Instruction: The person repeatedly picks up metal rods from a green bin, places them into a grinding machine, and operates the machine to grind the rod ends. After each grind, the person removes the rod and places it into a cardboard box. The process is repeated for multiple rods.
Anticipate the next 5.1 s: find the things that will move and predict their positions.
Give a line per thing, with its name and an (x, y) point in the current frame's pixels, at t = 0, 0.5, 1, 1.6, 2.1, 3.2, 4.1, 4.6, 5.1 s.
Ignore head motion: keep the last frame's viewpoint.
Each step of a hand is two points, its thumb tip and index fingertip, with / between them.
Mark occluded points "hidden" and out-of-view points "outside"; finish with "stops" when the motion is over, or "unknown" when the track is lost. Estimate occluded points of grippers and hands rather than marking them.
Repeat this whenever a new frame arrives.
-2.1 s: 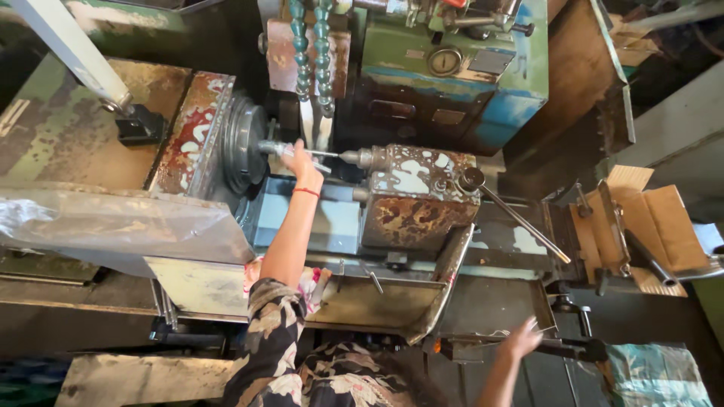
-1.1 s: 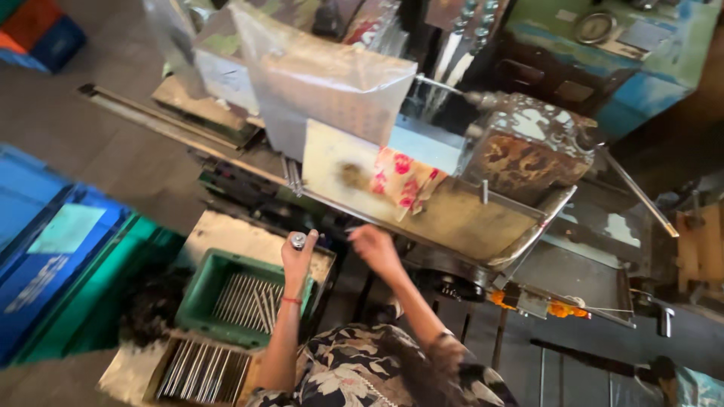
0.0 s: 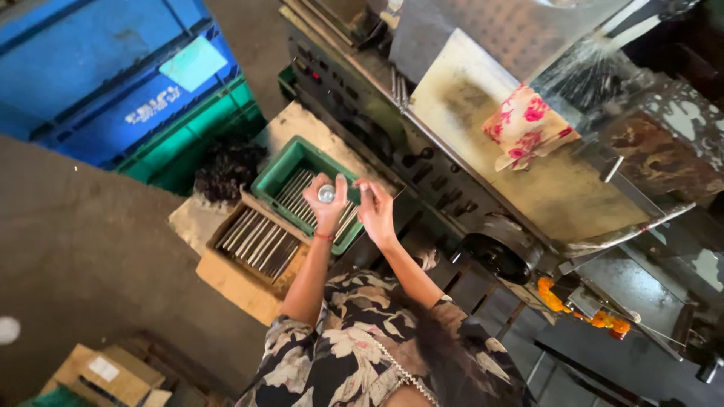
metal ring clamp (grinding dog): (328, 193) (331, 191) (340, 192) (343, 191) (363, 185) (428, 234) (412, 248) (405, 239) (412, 248)
steel rod: (326, 194) (328, 193) (338, 193) (340, 193) (355, 214) hidden hidden hidden hidden
left hand: (342, 174)/(332, 193) (345, 178)/(342, 197) (356, 181)/(349, 199) (357, 178)/(352, 196) (349, 170)/(355, 185) (290, 255)/(289, 254) (296, 278)/(287, 277) (312, 268)/(299, 274) (313, 273)/(305, 280)
right hand: (363, 184)/(355, 184) (368, 186)/(359, 186) (373, 185)/(362, 187) (372, 182)/(365, 184) (360, 182)/(364, 173) (443, 248)/(446, 243) (426, 261)/(428, 255) (418, 251)/(421, 246) (423, 259)/(426, 254)

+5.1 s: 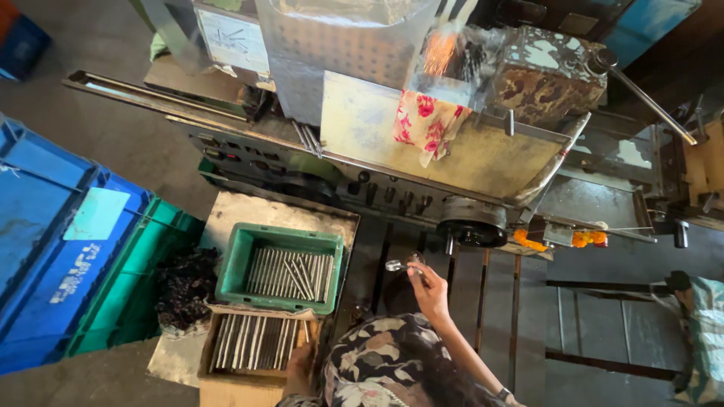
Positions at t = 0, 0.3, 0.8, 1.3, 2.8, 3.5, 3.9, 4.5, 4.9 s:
metal ring clamp (grinding dog): (395, 266) (389, 263) (400, 242) (465, 260) (444, 243) (426, 184) (492, 101) (445, 28) (431, 25)
metal ring clamp (grinding dog): hidden hidden hidden hidden hidden hidden (422, 26) (422, 26) (423, 43)
steel rod: hidden hidden hidden hidden hidden (445, 27) (445, 27) (431, 48) (426, 69)
steel rod: (307, 332) (303, 331) (337, 261) (445, 282) (423, 273) (405, 220) (460, 148) (442, 64) (438, 64)
long metal tailstock lever: (654, 105) (654, 105) (654, 105) (654, 105) (654, 105) (654, 105) (654, 105) (623, 132) (627, 132)
left hand: (319, 337)/(316, 348) (315, 332)/(311, 339) (342, 250)/(342, 246) (444, 252)/(439, 237) (438, 238)/(433, 239) (429, 199)/(421, 201) (473, 127)/(468, 128) (426, 49)/(421, 42) (421, 50)/(411, 52)
right hand: (410, 271)/(410, 265) (405, 269)/(405, 263) (412, 242)/(411, 235) (463, 259)/(459, 252) (443, 264)/(439, 270) (434, 221)/(423, 236) (518, 156)/(516, 152) (661, 150)/(657, 174) (671, 155)/(665, 170)

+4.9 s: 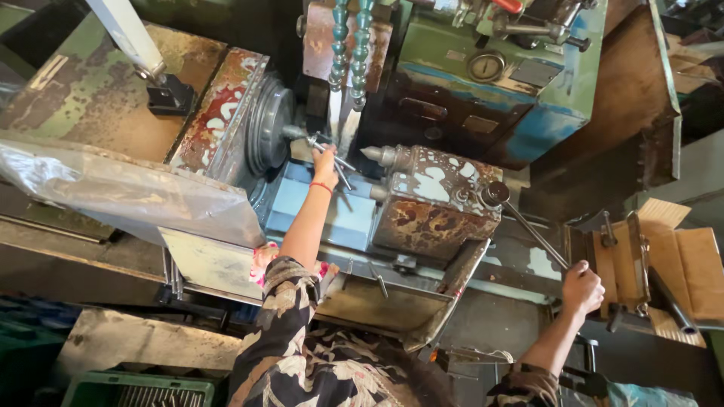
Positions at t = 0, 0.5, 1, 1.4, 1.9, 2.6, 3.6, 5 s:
metal ring clamp (grinding dog): (318, 148) (307, 145) (307, 145) (307, 144) (301, 143) (245, 272) outside outside
steel rod: (336, 159) (331, 153) (330, 151) (329, 149) (321, 152) (253, 268) outside hidden
steel rod: (337, 170) (335, 149) (335, 146) (336, 145) (338, 143) (338, 143) hidden hidden
long metal tailstock lever: (537, 237) (540, 237) (537, 239) (535, 242) (546, 250) stops
left hand: (336, 134)/(326, 134) (332, 134)/(315, 134) (331, 135)/(312, 130) (329, 131)/(311, 128) (313, 124)/(298, 126) (275, 251)/(276, 260) (184, 377)/(179, 400) outside
right hand: (584, 256)/(580, 267) (591, 255)/(585, 268) (585, 262)/(581, 271) (578, 269)/(574, 280) (569, 310)/(554, 318) (495, 337)/(487, 348) (197, 362)/(205, 375) (306, 385)/(303, 377)

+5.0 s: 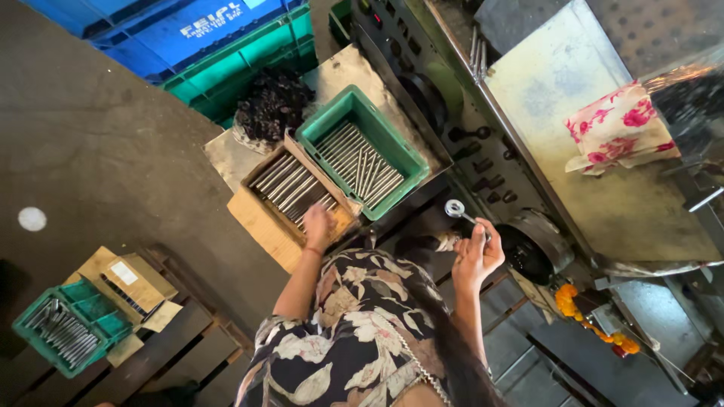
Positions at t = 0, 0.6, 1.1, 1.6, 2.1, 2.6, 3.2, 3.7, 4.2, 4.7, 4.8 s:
metal ring clamp (grinding dog): (456, 209) (450, 217) (453, 214) (533, 211) (585, 253) (599, 251) (605, 266) (609, 276) (602, 259) (577, 256) (579, 254)
steel rod: hidden (317, 212) (327, 188) (507, 208) (577, 254) (579, 258) (589, 275) (610, 281) (557, 262) (536, 256) (540, 257)
left hand: (327, 196)/(326, 192) (322, 209)/(310, 214) (344, 196)/(338, 194) (515, 216)/(527, 194) (596, 266)/(601, 252) (619, 274)/(610, 265) (624, 288)/(620, 279) (637, 301)/(633, 291) (609, 273)/(601, 270) (579, 269)/(574, 266) (585, 269)/(580, 264)
right hand: (481, 227)/(477, 221) (471, 234)/(471, 227) (471, 232)/(469, 225) (546, 238)/(545, 230) (601, 282)/(593, 272) (602, 285)/(594, 286) (607, 294)/(613, 289) (610, 307)/(603, 296) (588, 291)/(608, 307) (553, 296)/(566, 305) (555, 295)/(571, 308)

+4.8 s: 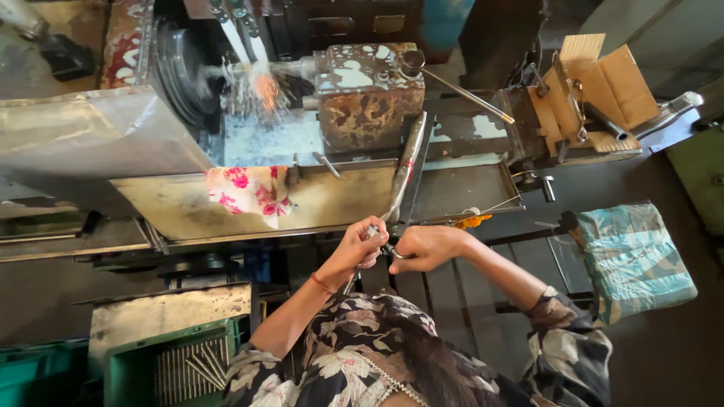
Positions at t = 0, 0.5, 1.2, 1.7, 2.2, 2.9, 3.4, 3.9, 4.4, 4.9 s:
metal ring clamp (grinding dog): hidden (232, 74) (232, 74) (232, 74) (232, 74) (228, 74) (239, 56) (238, 76) (230, 72) (231, 76)
metal ring clamp (grinding dog): (372, 232) (349, 235) hidden hidden hidden hidden (253, 71) (249, 88) (241, 96) (241, 90)
steel rod: hidden hidden hidden hidden hidden (265, 94) (279, 90) (274, 99) (268, 94) (264, 96)
steel rod: (359, 265) (329, 269) (286, 116) (285, 120) (284, 121) (282, 110) (282, 85) (278, 93) (263, 96) (267, 89)
long metal tailstock lever: (467, 95) (467, 95) (466, 103) (469, 111) (471, 113) (471, 117) (476, 111) (482, 112) (482, 116) (478, 122)
left hand: (385, 235)/(381, 235) (365, 237)/(359, 239) (268, 78)/(262, 86) (258, 84)/(257, 90) (261, 85)/(263, 85) (260, 82)/(255, 80) (279, 71)/(262, 67) (274, 81)/(252, 81) (258, 79)/(238, 84) (256, 79)/(236, 84)
right hand: (394, 273)/(416, 260) (371, 275)/(386, 272) (491, 100)/(508, 114) (507, 111)/(513, 132) (512, 112)/(515, 132) (509, 121)/(512, 139) (519, 109)/(522, 127) (524, 107)/(525, 125) (516, 112)/(520, 131) (512, 123)/(517, 139)

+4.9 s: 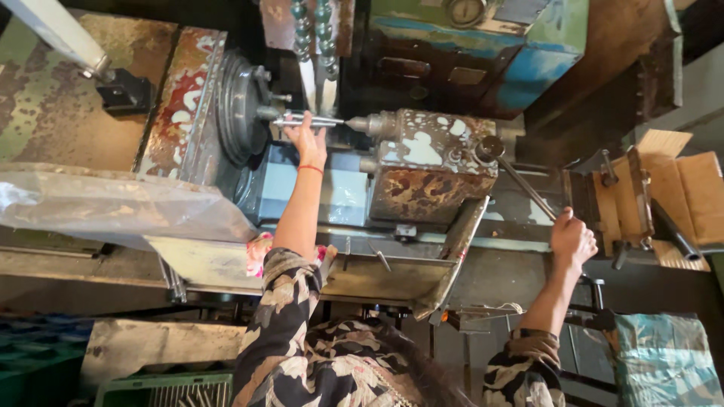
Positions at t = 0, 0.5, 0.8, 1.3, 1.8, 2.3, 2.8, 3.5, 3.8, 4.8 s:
metal ring clamp (grinding dog): (288, 120) (279, 125) (275, 127) (280, 136) (209, 304) (163, 397) (199, 388) (203, 338) (229, 311) (272, 338)
steel rod: (311, 123) (303, 125) (302, 126) (303, 166) (208, 311) (162, 404) (194, 402) (218, 350) (257, 348) hidden
long metal tailstock lever: (528, 191) (524, 191) (525, 189) (547, 188) hidden hidden hidden hidden hidden hidden
left hand: (307, 107)/(285, 106) (298, 103)/(280, 105) (296, 101)/(278, 104) (302, 140)/(304, 152) (226, 295)/(225, 311) (168, 377)/(179, 393) (191, 380)/(187, 402) (220, 334)/(222, 334) (259, 342)/(255, 335) outside
right hand: (567, 205)/(567, 219) (558, 209)/(561, 223) (557, 210)/(563, 220) (484, 320)/(474, 325) (508, 246)/(501, 254) (193, 364)/(200, 371) (200, 348)/(209, 356) (217, 324)/(215, 320) (261, 301)/(257, 295) (292, 332)/(291, 324)

